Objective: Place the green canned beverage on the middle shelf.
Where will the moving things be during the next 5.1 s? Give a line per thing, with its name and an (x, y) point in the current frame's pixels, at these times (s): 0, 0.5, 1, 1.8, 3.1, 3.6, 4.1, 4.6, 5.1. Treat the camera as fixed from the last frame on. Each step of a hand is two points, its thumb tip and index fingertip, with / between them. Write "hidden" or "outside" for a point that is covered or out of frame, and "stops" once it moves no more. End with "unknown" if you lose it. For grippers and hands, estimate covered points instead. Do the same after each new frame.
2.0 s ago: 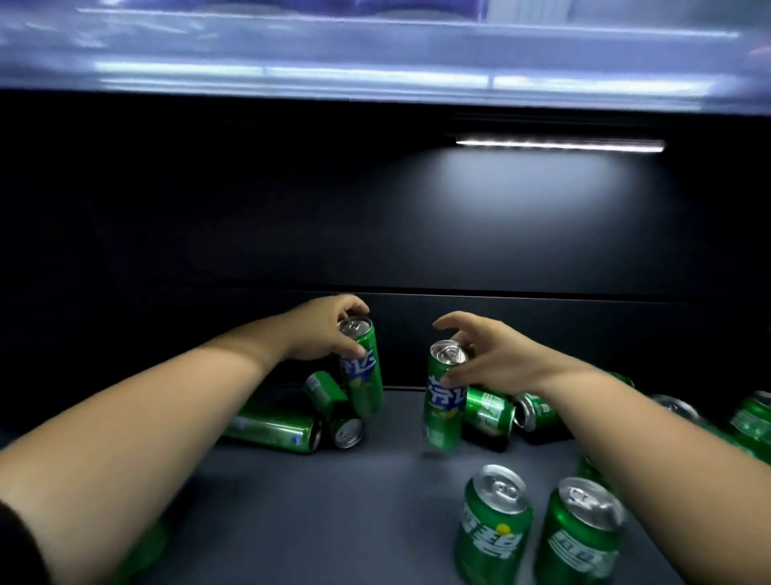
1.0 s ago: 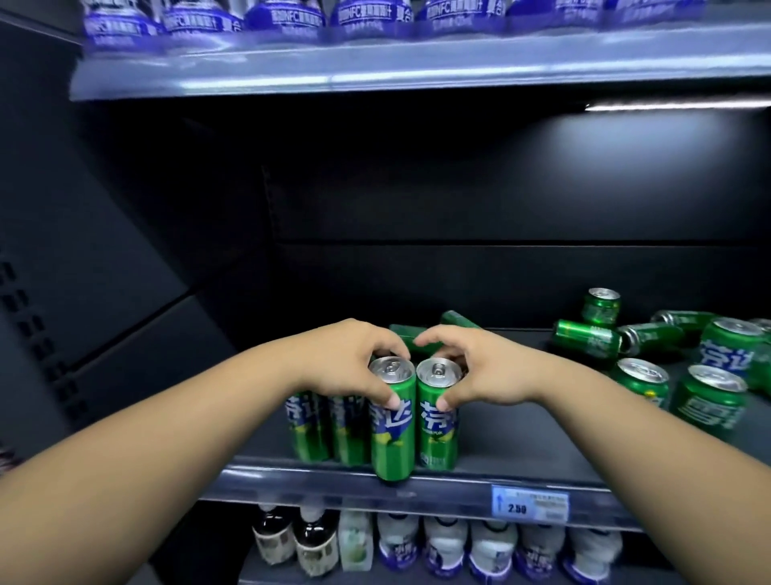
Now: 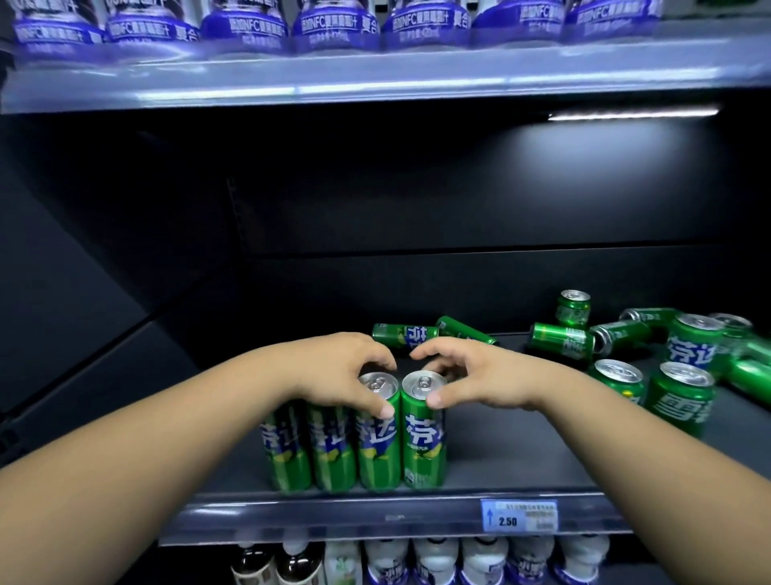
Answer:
tall green Fanta can: (404, 335) (417, 331) (419, 336) (409, 336) (376, 364) (381, 366) (374, 367) (380, 365) (387, 364)
tall green Fanta can: (465, 330) (469, 333) (467, 335) (462, 331) (411, 359) (416, 361) stops
left hand: (392, 411)/(397, 366) (417, 338)/(418, 317) (419, 339)/(425, 316) (413, 329)/(422, 301) (373, 368)/(393, 334) (391, 363)/(394, 346) (385, 438)/(400, 340) (399, 428)/(401, 339) (400, 436)/(402, 349)
right hand: (427, 405)/(411, 360) (469, 364)/(481, 344) (469, 355)/(483, 330) (460, 317)/(468, 291) (413, 363)/(400, 327) (419, 357)/(409, 341) (431, 436)/(415, 343) (426, 450)/(425, 340) (411, 449)/(434, 350)

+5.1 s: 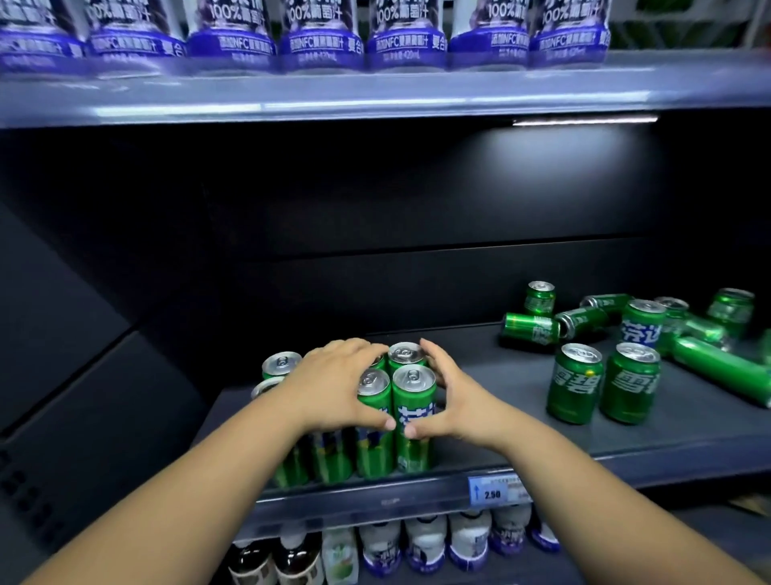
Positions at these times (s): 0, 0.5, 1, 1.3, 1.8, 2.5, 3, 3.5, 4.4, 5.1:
tall green Fanta can: (375, 426) (378, 447) stops
tall green Fanta can: (414, 419) (401, 427) stops
tall green Fanta can: (376, 361) (360, 358) stops
tall green Fanta can: (407, 356) (411, 369) (416, 383) stops
short green Sprite can: (575, 382) (575, 382) (575, 382) (585, 384) (570, 368) (518, 344) stops
short green Sprite can: (630, 382) (630, 382) (630, 382) (639, 384) (612, 372) (568, 343) stops
tall green Fanta can: (642, 323) (642, 323) (642, 323) (642, 323) (642, 323) (642, 323) (642, 323) (642, 343) (676, 364) (676, 366)
tall green Fanta can: (723, 369) (723, 369) (723, 369) (723, 369) (723, 369) (723, 369) (723, 369) (721, 375) (660, 353) (683, 367)
left hand: (395, 426)/(390, 345) (483, 409)/(479, 352) (615, 411)/(600, 349) (606, 405)/(586, 342) (583, 377)/(572, 331) (531, 350)/(507, 308) (654, 360)/(613, 308) (654, 369)/(628, 342) (691, 393)/(662, 358) (691, 393)/(661, 357)
right hand: (404, 438)/(420, 344) (512, 411)/(527, 367) (658, 402)/(660, 358) (648, 394)/(657, 340) (609, 379)/(622, 338) (567, 367)/(574, 334) (726, 365)/(736, 345) (754, 400)/(770, 375) (695, 382)/(689, 350) (713, 398)/(702, 355)

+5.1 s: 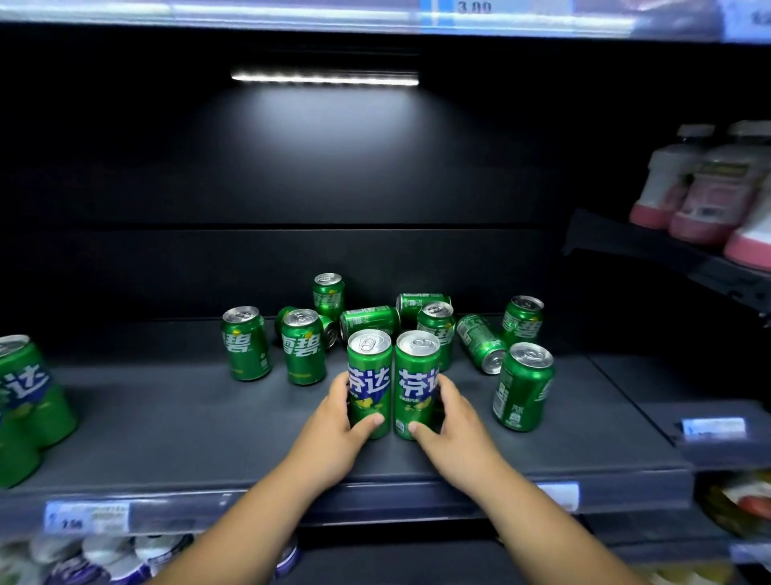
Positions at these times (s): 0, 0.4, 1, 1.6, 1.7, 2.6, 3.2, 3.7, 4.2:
tall green Fanta can: (370, 384) (369, 386) (356, 390) (152, 399) (125, 395) (58, 392) (51, 350) (65, 366) (65, 366)
tall green Fanta can: (417, 384) (416, 384) (400, 386) (196, 401) (171, 397) (57, 423) (35, 425) (27, 421) (27, 421)
left hand: (380, 417)/(366, 371) (387, 421)/(366, 378) (360, 377)/(359, 323) (140, 384)/(165, 334) (110, 379)/(139, 329) (15, 366)/(65, 328) outside/(24, 335) outside/(33, 339) (162, 398)/(185, 333)
right hand: (411, 425)/(424, 373) (404, 421)/(424, 368) (389, 373)/(407, 316) (184, 386)/(205, 333) (158, 381)/(182, 331) (50, 440)/(76, 378) (28, 453)/(50, 400) (32, 448)/(63, 392) (199, 395)/(222, 358)

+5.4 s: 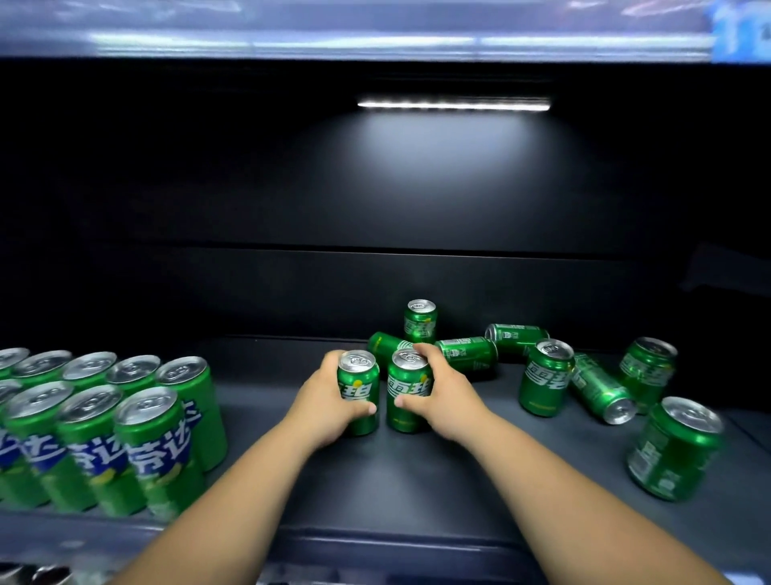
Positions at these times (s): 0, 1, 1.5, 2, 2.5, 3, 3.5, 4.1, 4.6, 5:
short green Sprite can: (358, 392) (318, 472) (321, 468) (325, 466) (338, 474) (349, 465) stops
short green Sprite can: (408, 390) (392, 469) (394, 468) (397, 466) (407, 471) stops
short green Sprite can: (387, 347) (387, 347) (387, 347) (387, 347) (387, 347) (387, 347) (387, 347) (406, 364) (374, 350) (366, 387)
short green Sprite can: (466, 355) (466, 355) (466, 355) (466, 355) (466, 355) (466, 355) (466, 355) (450, 363) (442, 359) (432, 377)
left hand: (373, 412)/(355, 362) (339, 512)/(322, 432) (327, 529)/(323, 441) (324, 526)/(326, 447) (340, 536)/(333, 470) (320, 499)/(342, 439) (392, 393)/(400, 347) (407, 386)/(418, 339) (387, 366)/(378, 334) (371, 389)/(371, 360)
right hand: (395, 402)/(411, 345) (374, 497)/(394, 436) (363, 512)/(404, 443) (355, 522)/(407, 440) (371, 533)/(415, 454) (423, 519)/(450, 439) (461, 387)/(476, 346) (454, 377)/(464, 344) (435, 367)/(455, 330) (422, 359)/(425, 340)

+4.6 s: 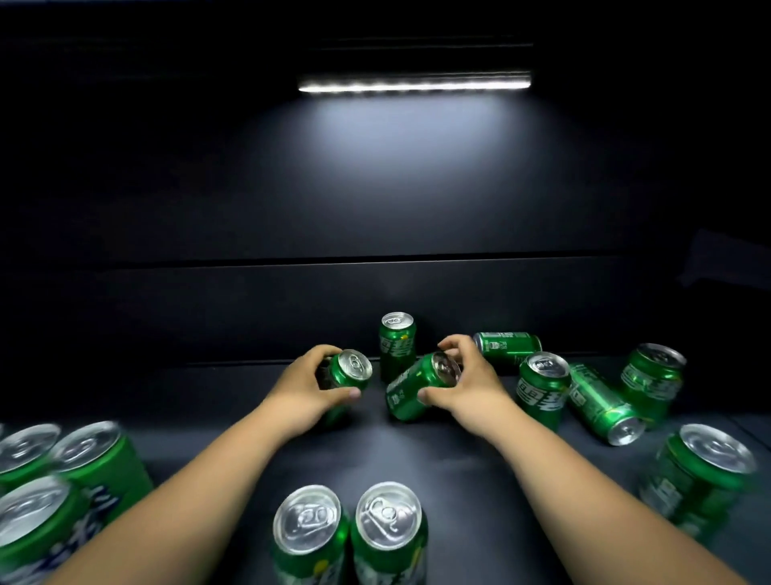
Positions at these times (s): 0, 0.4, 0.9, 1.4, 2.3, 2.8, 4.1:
short green Sprite can: (343, 380) (333, 432) (328, 436) (324, 454) (319, 462) stops
short green Sprite can: (422, 386) (410, 413) (383, 437) (383, 453) (389, 460) stops
short green Sprite can: (396, 344) (396, 344) (396, 344) (396, 344) (396, 344) (396, 344) (402, 375)
short green Sprite can: (542, 388) (542, 388) (542, 388) (542, 388) (542, 388) (537, 394) (441, 360)
left hand: (359, 398)/(347, 360) (336, 439)/(338, 398) (334, 433)/(340, 403) (314, 430)/(332, 439) (349, 430)/(356, 402) (392, 387)/(399, 362) (409, 375)/(404, 338)
right hand: (414, 397)/(435, 350) (398, 393)/(400, 368) (374, 418)/(367, 411) (381, 444)/(370, 434) (448, 458)/(462, 409) (526, 399)/(555, 343) (439, 365)/(454, 326)

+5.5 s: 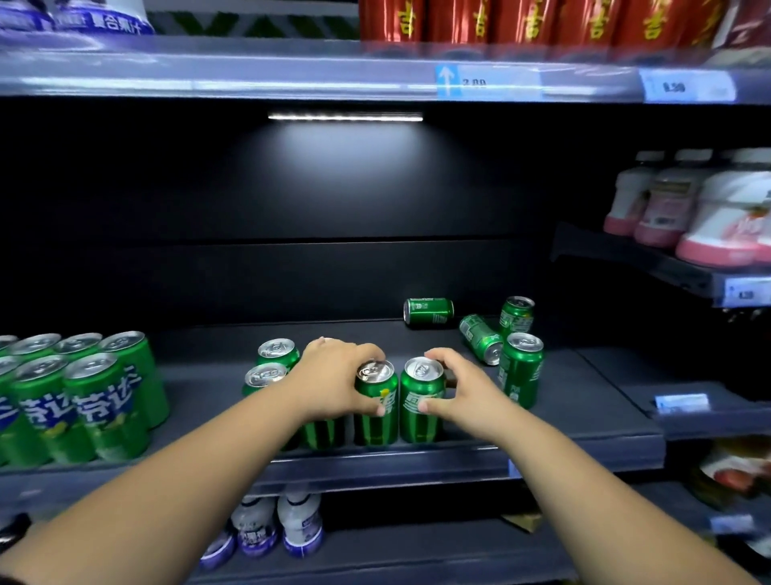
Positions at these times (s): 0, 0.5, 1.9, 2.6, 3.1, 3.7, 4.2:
short green Sprite can: (516, 316) (516, 316) (516, 316) (522, 330) (536, 354) (514, 333) (389, 330)
short green Sprite can: (520, 369) (520, 369) (555, 361) (578, 366) (579, 366) (548, 347) (429, 328)
left hand: (385, 410)/(383, 360) (376, 413)/(368, 369) (496, 325)/(503, 298) (526, 320)/(537, 295) (535, 346)/(551, 325) (515, 325)/(522, 296) (392, 320)/(397, 295)
right hand: (417, 408)/(421, 359) (410, 410)/(408, 362) (553, 349)/(561, 311) (586, 357)/(582, 319) (577, 359)/(579, 329) (555, 330)/(553, 304) (433, 308)/(426, 285)

